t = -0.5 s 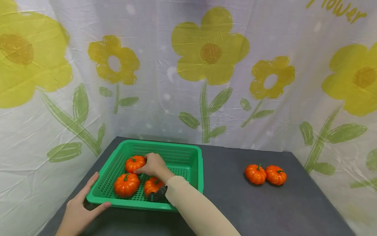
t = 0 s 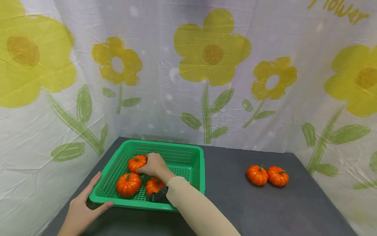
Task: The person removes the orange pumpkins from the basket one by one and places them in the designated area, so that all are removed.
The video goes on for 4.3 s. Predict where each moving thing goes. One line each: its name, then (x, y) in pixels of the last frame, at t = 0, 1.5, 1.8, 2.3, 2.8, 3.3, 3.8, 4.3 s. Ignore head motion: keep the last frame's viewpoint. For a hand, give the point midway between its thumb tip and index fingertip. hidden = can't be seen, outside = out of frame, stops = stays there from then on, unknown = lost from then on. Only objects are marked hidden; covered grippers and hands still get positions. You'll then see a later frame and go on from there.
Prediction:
small orange pumpkin: (137, 164) (142, 154) (148, 160) (162, 165) (187, 162) (209, 163) (224, 170) (235, 176)
right hand: (137, 166) (142, 155) (149, 159) (163, 164) (188, 163) (210, 165) (224, 171) (235, 178)

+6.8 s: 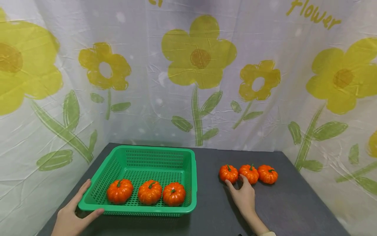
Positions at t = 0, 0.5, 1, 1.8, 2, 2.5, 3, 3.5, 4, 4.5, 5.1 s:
small orange pumpkin: (174, 194) (174, 194) (174, 194) (174, 194) (174, 194) (174, 194) (174, 194) (174, 194) (173, 195) (171, 190) (170, 185)
right hand: (229, 177) (232, 175) (218, 172) (181, 166) (172, 165) (157, 170) (162, 188) (171, 190) (171, 191) (170, 187) (168, 182)

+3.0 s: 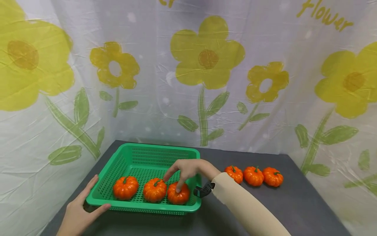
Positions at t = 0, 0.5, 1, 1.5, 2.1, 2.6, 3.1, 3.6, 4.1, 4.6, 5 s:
small orange pumpkin: (178, 193) (178, 193) (177, 193) (176, 189) (174, 184) (173, 179) (176, 171) (193, 164) (205, 170) (226, 174) (242, 179)
right hand: (166, 186) (176, 189) (175, 190) (174, 186) (173, 181) (172, 177) (175, 169) (192, 164) (205, 170) (225, 174) (242, 179)

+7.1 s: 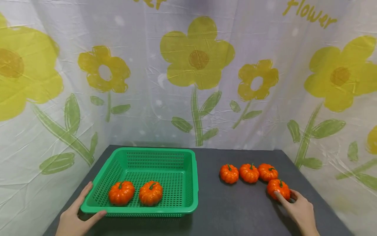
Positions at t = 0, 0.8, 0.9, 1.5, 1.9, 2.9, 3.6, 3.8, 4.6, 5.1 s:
right hand: (279, 189) (282, 188) (284, 187) (273, 178) (252, 171) (190, 160) (162, 159) (157, 161) (149, 187) (152, 188)

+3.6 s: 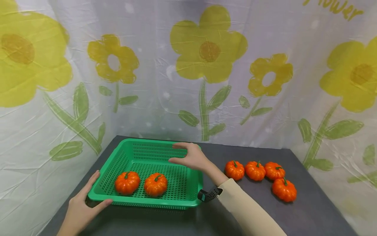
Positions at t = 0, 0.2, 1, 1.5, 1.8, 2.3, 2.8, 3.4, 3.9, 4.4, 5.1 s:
small orange pumpkin: (156, 185) (156, 185) (156, 185) (155, 185) (155, 185) (155, 180) (161, 172) (170, 171) (178, 170) (195, 170) (224, 176)
right hand: (168, 152) (162, 154) (154, 179) (156, 181) (156, 181) (155, 176) (162, 169) (172, 169) (179, 168) (197, 168) (225, 177)

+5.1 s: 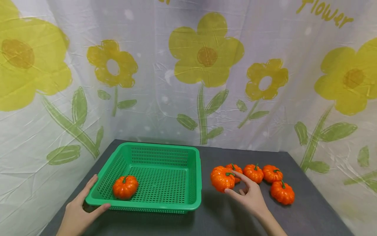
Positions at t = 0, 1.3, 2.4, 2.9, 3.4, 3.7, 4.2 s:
small orange pumpkin: (223, 179) (260, 193) (260, 191) stops
right hand: (223, 179) (260, 194) (260, 193) (261, 192) (263, 189) (259, 181) (236, 174)

